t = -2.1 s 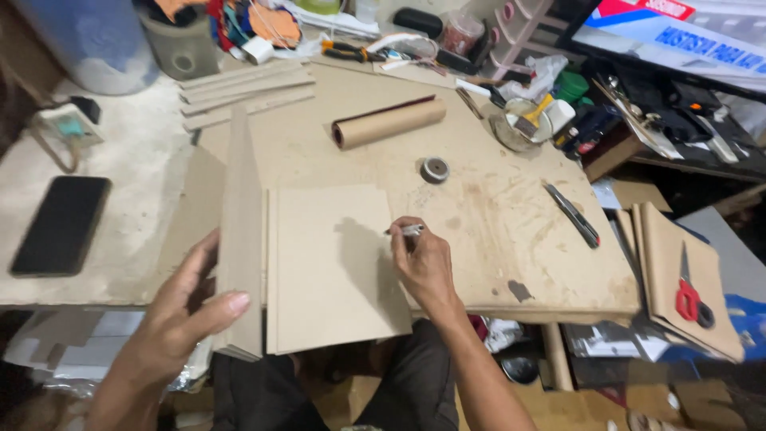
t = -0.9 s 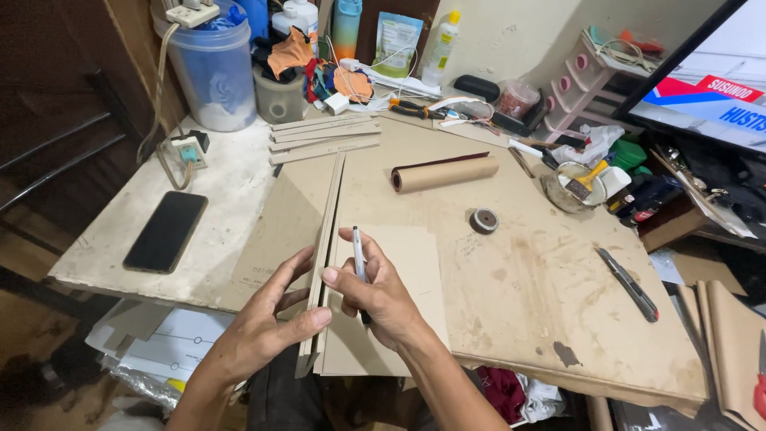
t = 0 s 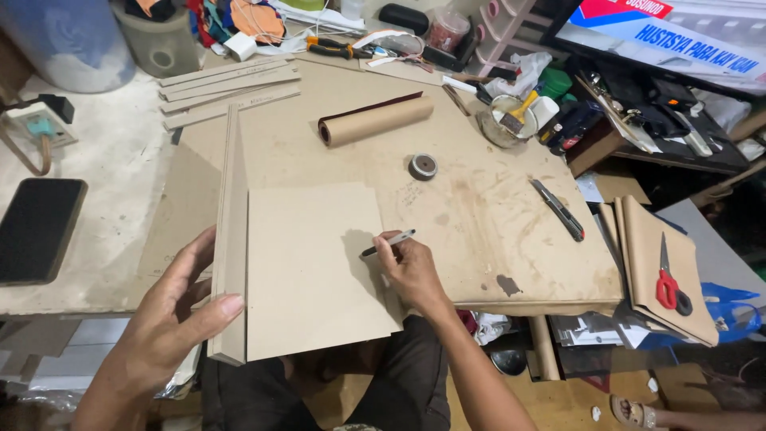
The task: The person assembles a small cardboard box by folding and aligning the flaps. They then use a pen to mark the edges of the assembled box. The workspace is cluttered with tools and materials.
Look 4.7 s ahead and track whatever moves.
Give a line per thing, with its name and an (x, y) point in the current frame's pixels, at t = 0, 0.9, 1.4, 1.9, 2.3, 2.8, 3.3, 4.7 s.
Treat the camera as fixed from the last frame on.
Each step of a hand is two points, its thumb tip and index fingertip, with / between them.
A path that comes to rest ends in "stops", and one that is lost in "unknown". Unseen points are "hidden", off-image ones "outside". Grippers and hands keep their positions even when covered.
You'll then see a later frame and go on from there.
stack of cardboard sheets: (232, 239) (223, 248) (224, 247) (223, 245) (224, 245) (268, 259) (225, 245) (221, 245)
black and silver pen: (388, 243) (284, 218) (266, 243) (266, 245) (264, 242) (360, 236) (384, 248) (260, 240)
left hand: (233, 300)/(223, 227) (231, 303)/(220, 227) (229, 306)/(217, 230) (222, 308)/(215, 232) stops
right hand: (379, 239)/(376, 260) (254, 224)/(257, 213) (223, 257)/(235, 207) (227, 256)/(236, 212) (229, 255)/(238, 207) (348, 249)/(345, 234) (379, 244)/(376, 263) (214, 256)/(236, 198)

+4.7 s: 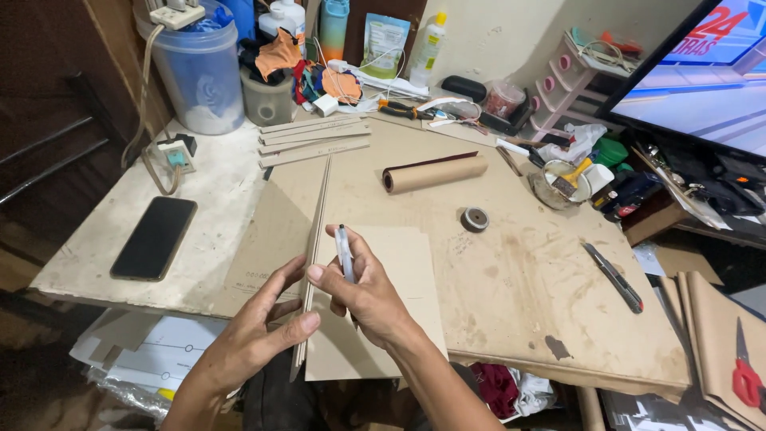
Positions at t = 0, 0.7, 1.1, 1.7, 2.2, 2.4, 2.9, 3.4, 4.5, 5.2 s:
stack of cardboard sheets: (314, 263) (343, 281) (311, 260) (313, 279) (354, 273) (355, 297) (342, 295) (403, 357) (399, 292) (378, 291)
black and silver pen: (346, 263) (435, 278) (453, 276) (384, 265) (479, 254) (508, 289) (522, 299) stops
left hand: (314, 313)/(307, 253) (299, 313)/(304, 254) (311, 306)/(303, 252) (319, 312)/(311, 250) (348, 324)/(340, 280) (313, 338)/(288, 306) (327, 366)/(326, 358) (293, 370)/(319, 349) (346, 282)/(310, 236) (348, 278)/(310, 246)
right hand: (312, 271)/(326, 227) (415, 284)/(412, 276) (451, 269)/(441, 287) (393, 255)/(375, 263) (476, 247)/(463, 269) (500, 285)/(513, 311) (466, 383)/(478, 405) (466, 404)/(461, 369) (452, 298)/(472, 266) (477, 300)/(485, 279)

